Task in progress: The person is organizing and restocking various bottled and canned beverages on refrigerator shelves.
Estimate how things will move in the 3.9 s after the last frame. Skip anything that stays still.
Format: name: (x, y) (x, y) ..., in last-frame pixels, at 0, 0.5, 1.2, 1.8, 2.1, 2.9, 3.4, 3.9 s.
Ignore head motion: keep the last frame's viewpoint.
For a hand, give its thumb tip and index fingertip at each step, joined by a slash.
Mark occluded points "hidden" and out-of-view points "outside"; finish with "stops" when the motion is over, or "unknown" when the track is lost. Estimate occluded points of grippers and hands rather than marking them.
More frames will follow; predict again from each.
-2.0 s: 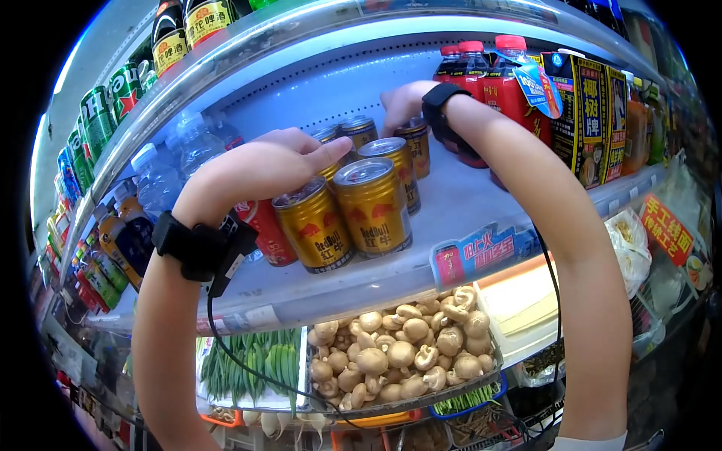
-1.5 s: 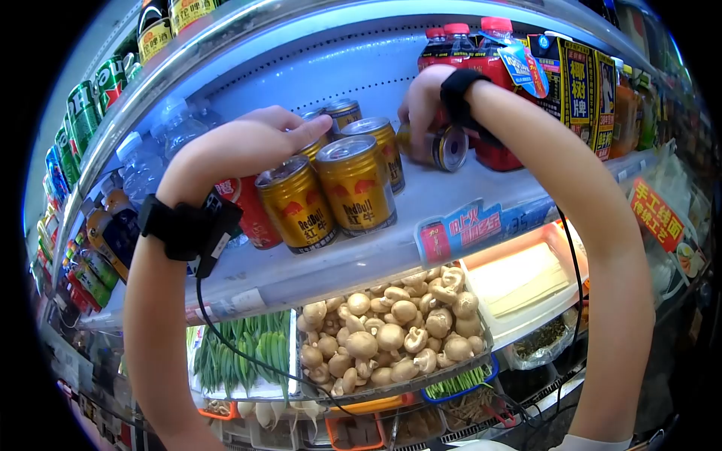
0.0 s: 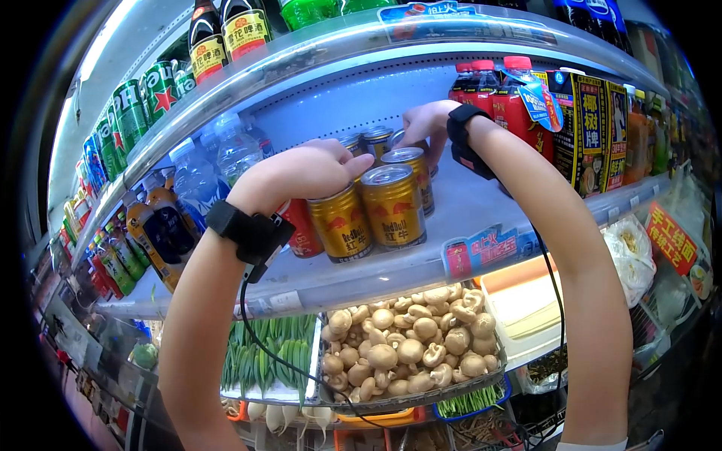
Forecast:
gold Red Bull can: (408, 149) (397, 147) (383, 149) (382, 150) hidden hidden hidden hidden
gold Red Bull can: (340, 222) (340, 222) (339, 218) (352, 213) (360, 218) (348, 217) stops
left hand: (374, 157)/(348, 166) (368, 151)/(345, 164) (350, 231)/(307, 191) (354, 228)/(315, 186) (362, 199)/(338, 174) (341, 190)/(330, 185) (500, 95)/(466, 71) (551, 129)/(508, 110)
right hand: (400, 149)/(412, 141) (393, 150)/(408, 142) (384, 121)/(382, 149) (373, 133)/(396, 138) (373, 209)/(397, 163) (516, 100)/(511, 79) (605, 184)/(600, 170) (626, 267)/(629, 235)

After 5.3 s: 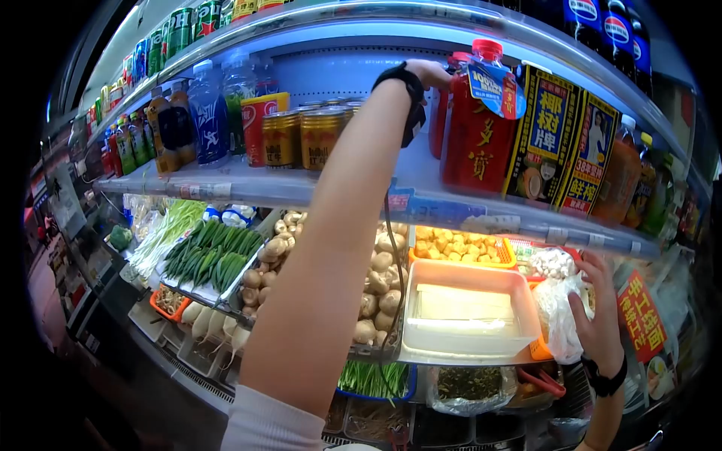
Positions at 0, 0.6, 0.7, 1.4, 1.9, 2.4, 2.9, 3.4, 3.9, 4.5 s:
left hand: (462, 94)/(449, 78) (469, 92)/(457, 70) (469, 91)/(458, 71) (460, 73)/(455, 70) (464, 78)/(457, 79) (465, 70)/(460, 76) (376, 40)/(362, 50) (188, 93)/(187, 83) (194, 137)/(186, 117) (217, 130)/(204, 113)
right hand: (576, 294)/(581, 263) (569, 275)/(572, 241) (566, 273)/(567, 239) (575, 277)/(578, 242) (579, 271)/(580, 238) (580, 274)/(582, 240) (581, 262)/(582, 235) (449, 280)/(442, 255) (213, 168)/(223, 163) (238, 102)/(250, 85)

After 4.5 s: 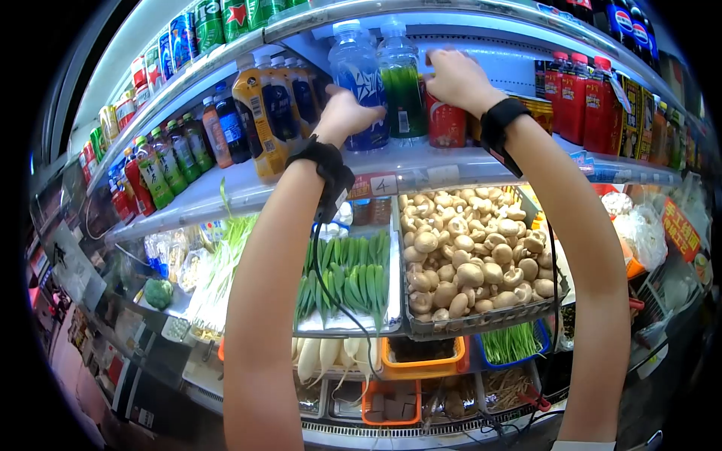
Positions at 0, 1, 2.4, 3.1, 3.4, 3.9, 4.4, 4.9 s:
right hand: (428, 73)/(431, 58) (417, 89)/(435, 63) (428, 77)/(419, 64) (405, 59)/(428, 57) (365, 55)/(395, 42) (375, 52)/(393, 43) (381, 50)/(403, 37) (378, 56)/(402, 40)

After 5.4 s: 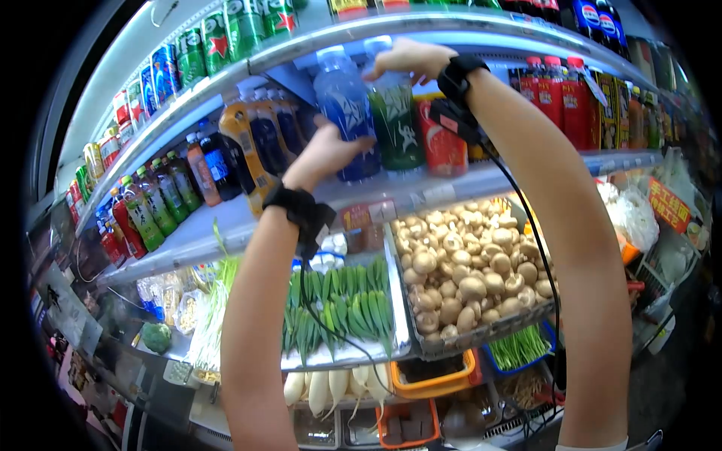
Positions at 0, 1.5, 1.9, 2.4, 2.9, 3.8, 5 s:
left hand: (375, 139)/(362, 127) (280, 167)/(225, 155) (195, 273)/(174, 248) (173, 394)/(174, 380) (135, 259)/(138, 239) (251, 166)/(254, 162) (197, 198)/(210, 178)
right hand: (363, 78)/(380, 65) (482, 211)/(481, 166) (433, 288)/(423, 248) (307, 385)/(301, 362) (284, 298)/(285, 267) (297, 261)/(303, 226) (220, 198)/(224, 177)

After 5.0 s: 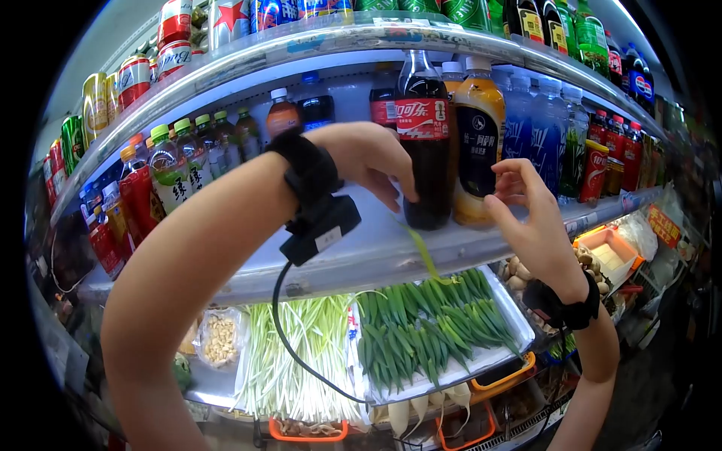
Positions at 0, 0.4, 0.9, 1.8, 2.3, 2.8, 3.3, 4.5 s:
Coca-Cola bottle: (385, 107) (385, 107) (391, 124) (368, 135) (381, 131) (373, 136) (353, 138) (392, 133)
left hand: (404, 185)/(396, 158) (386, 118)/(366, 107) (405, 102)/(379, 92) (399, 102)/(364, 94) (399, 96)/(384, 99) (385, 95)/(370, 107) (357, 101)/(341, 115) (386, 81)/(395, 91)
right hand: (494, 197)/(500, 171) (523, 216)/(534, 184) (517, 226)/(531, 196) stops

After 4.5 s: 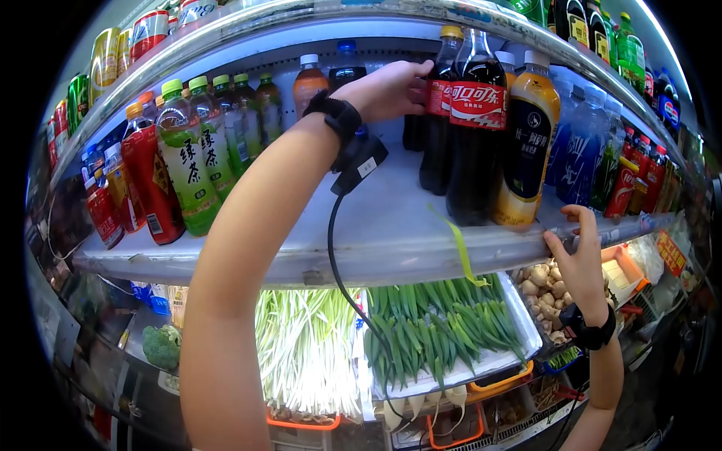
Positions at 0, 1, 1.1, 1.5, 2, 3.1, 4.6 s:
Coca-Cola bottle: (414, 126) hidden hidden hidden (401, 101) (416, 103) (421, 117)
left hand: (437, 59)/(441, 73) (425, 105)/(412, 100) (425, 107)/(413, 103) (433, 101)/(419, 102) (425, 96)/(389, 95) (431, 101)/(410, 85) (438, 92)/(431, 94)
right hand: (553, 229)/(566, 209) (576, 242)/(596, 209) (580, 249)/(600, 216) (586, 257)/(605, 223) (582, 235)/(599, 199) (567, 222)/(578, 191) (569, 230)/(579, 203)

